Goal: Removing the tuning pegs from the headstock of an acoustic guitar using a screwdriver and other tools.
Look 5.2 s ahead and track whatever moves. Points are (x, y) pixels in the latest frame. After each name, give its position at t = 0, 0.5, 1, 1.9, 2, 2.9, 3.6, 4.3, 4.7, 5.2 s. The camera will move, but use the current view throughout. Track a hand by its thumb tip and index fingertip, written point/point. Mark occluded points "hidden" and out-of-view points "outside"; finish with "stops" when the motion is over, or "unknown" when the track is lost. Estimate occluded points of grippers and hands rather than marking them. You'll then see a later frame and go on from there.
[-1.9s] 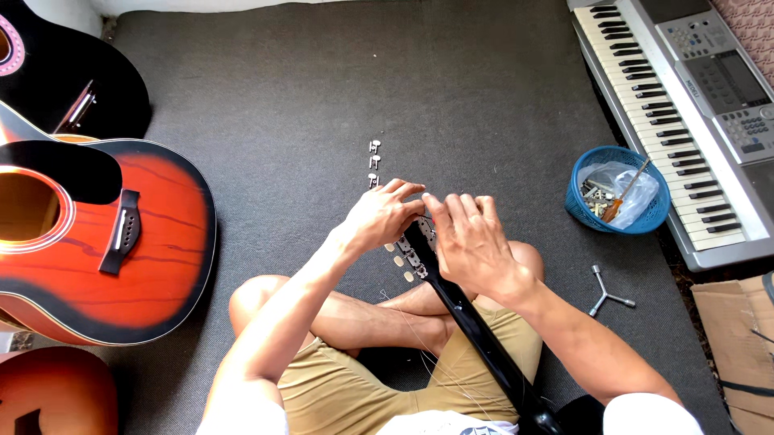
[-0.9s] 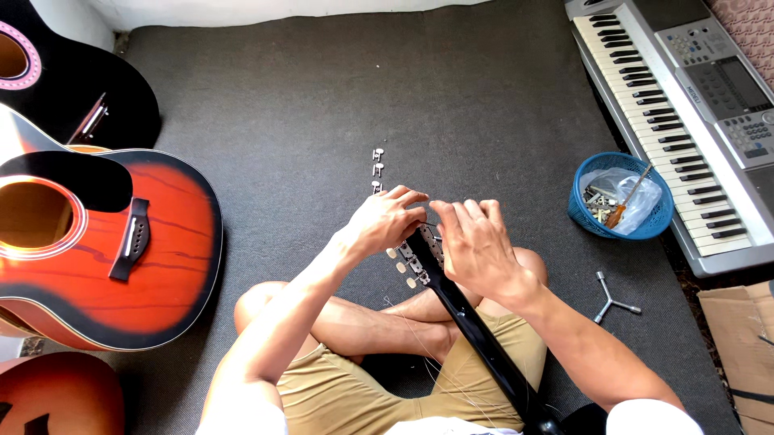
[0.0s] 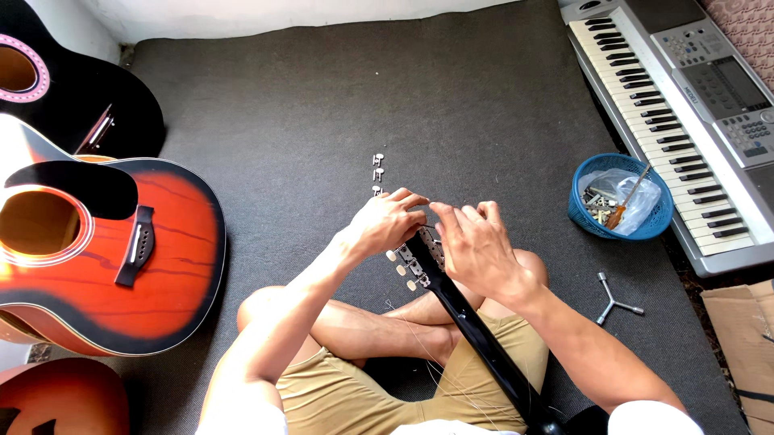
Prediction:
red-handled screwdriver: (438, 228) (443, 230) (480, 197) (496, 208) (495, 208) (496, 205) (486, 236) (473, 261) (469, 261) hidden
black acoustic guitar with white tuning pegs: (486, 346) (486, 345) (486, 347) (484, 339) (484, 339) (484, 339) (494, 357) stops
left hand: (419, 227)/(418, 224) (420, 228)/(417, 223) (416, 223)/(414, 218) (367, 198)/(366, 198) (369, 195)/(368, 195) (369, 198)/(367, 201) (432, 264)/(413, 245) (437, 259)/(421, 253) stops
right hand: (438, 228)/(433, 206) (447, 235)/(438, 214) (495, 204)/(481, 198) (506, 211)/(498, 206) (505, 211)/(498, 206) (506, 207)/(497, 204) (494, 236)/(488, 226) (472, 261)/(469, 257) (466, 259)/(465, 257) (449, 264)/(451, 267)

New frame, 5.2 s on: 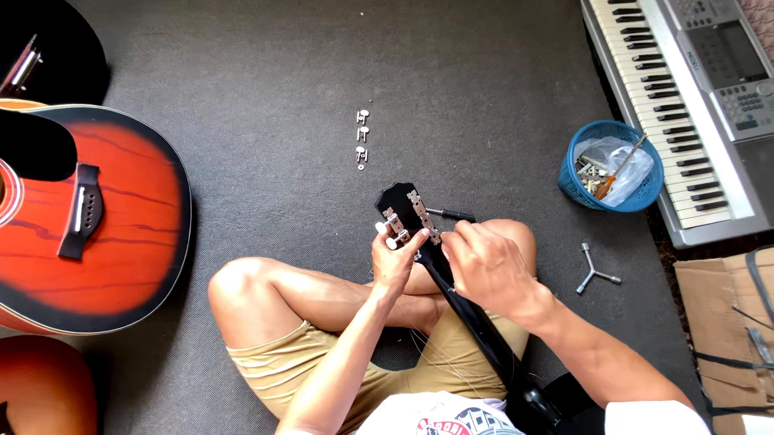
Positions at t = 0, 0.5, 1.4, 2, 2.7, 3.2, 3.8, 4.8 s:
right hand: (446, 242)/(448, 244) (450, 233)/(443, 234) (448, 244)/(451, 249) (442, 237)/(450, 236) (440, 244)/(437, 230) stops

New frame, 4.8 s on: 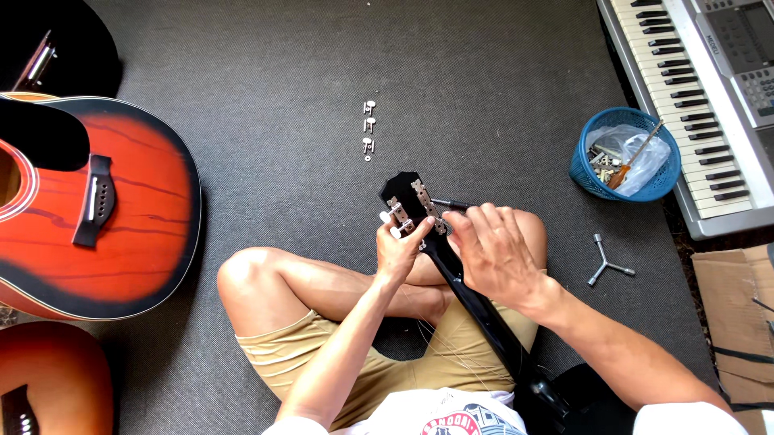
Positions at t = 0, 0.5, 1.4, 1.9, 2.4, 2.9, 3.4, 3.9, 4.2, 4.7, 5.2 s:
left hand: (436, 220)/(422, 221) (437, 219)/(422, 222) (437, 220)/(423, 221) (434, 224)/(418, 215) (428, 213)/(430, 207) (439, 220)/(439, 215) stops
right hand: (453, 231)/(448, 212) (455, 229)/(454, 206) (460, 227)/(456, 201) (455, 232)/(451, 204) (461, 229)/(460, 196) (466, 229)/(461, 199) (466, 231)/(459, 203) (468, 229)/(465, 197) stops

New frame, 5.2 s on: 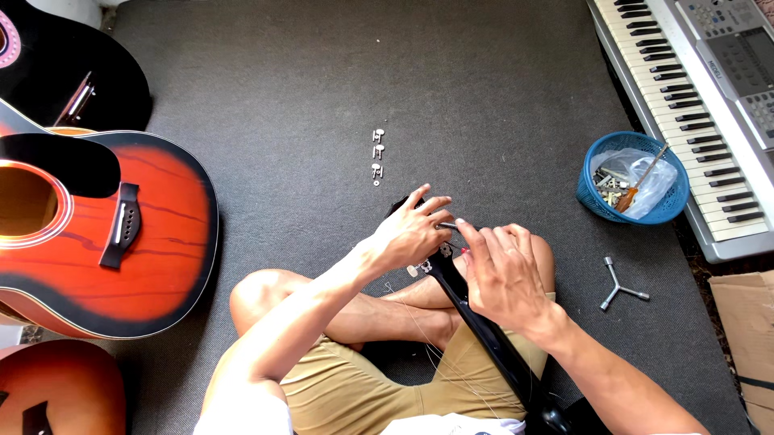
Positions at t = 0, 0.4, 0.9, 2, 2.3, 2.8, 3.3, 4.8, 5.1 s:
red-handled screwdriver: (464, 251) (464, 253) (463, 252) (468, 252) (466, 254) (463, 256) (487, 239) (513, 197) (512, 199)
black acoustic guitar with white tuning pegs: (493, 343) (493, 344) (493, 343) (493, 344) (492, 344) (493, 341) (492, 341) (479, 324) (479, 324)
left hand: (439, 245)/(444, 237) (438, 245)/(442, 238) (436, 245)/(443, 236) (436, 246)/(442, 236) (435, 246)/(442, 235) (435, 246)/(441, 234) (441, 243)/(436, 235) (368, 149)/(366, 150) (366, 149)/(365, 148)
right hand: (464, 252)/(457, 219) (463, 258)/(459, 221) (462, 255)/(462, 221) (470, 251)/(467, 220) (467, 252)/(465, 218) (461, 258)/(454, 225) (496, 247)/(486, 213) (524, 202)/(515, 197) (521, 204)/(514, 199)

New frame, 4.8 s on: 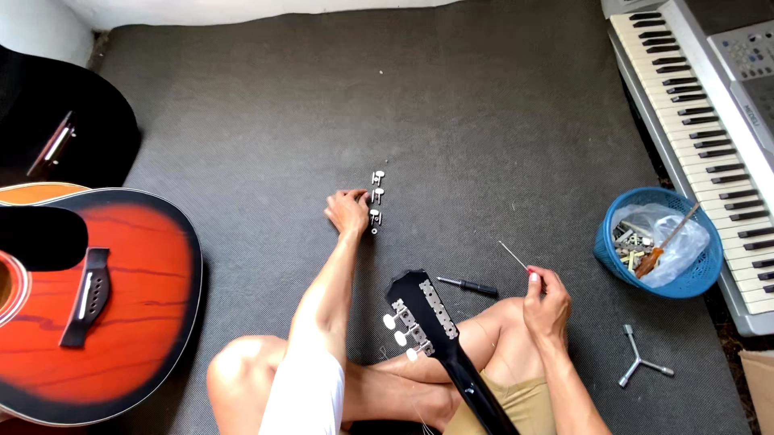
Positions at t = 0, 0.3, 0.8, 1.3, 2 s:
red-handled screwdriver: (525, 267) (524, 268) (530, 274) (496, 379) (474, 390)
black acoustic guitar with white tuning pegs: (478, 396) (478, 396) (478, 396) (500, 433) outside
left hand: (367, 195)/(366, 195) (365, 196)/(364, 194) (352, 252)/(375, 253) (445, 355)/(411, 322) (447, 349)/(427, 331)
right hand: (537, 274)/(528, 266) (535, 275)/(526, 268) (540, 279)/(533, 269) (499, 383)/(490, 378) (471, 388)/(470, 386)

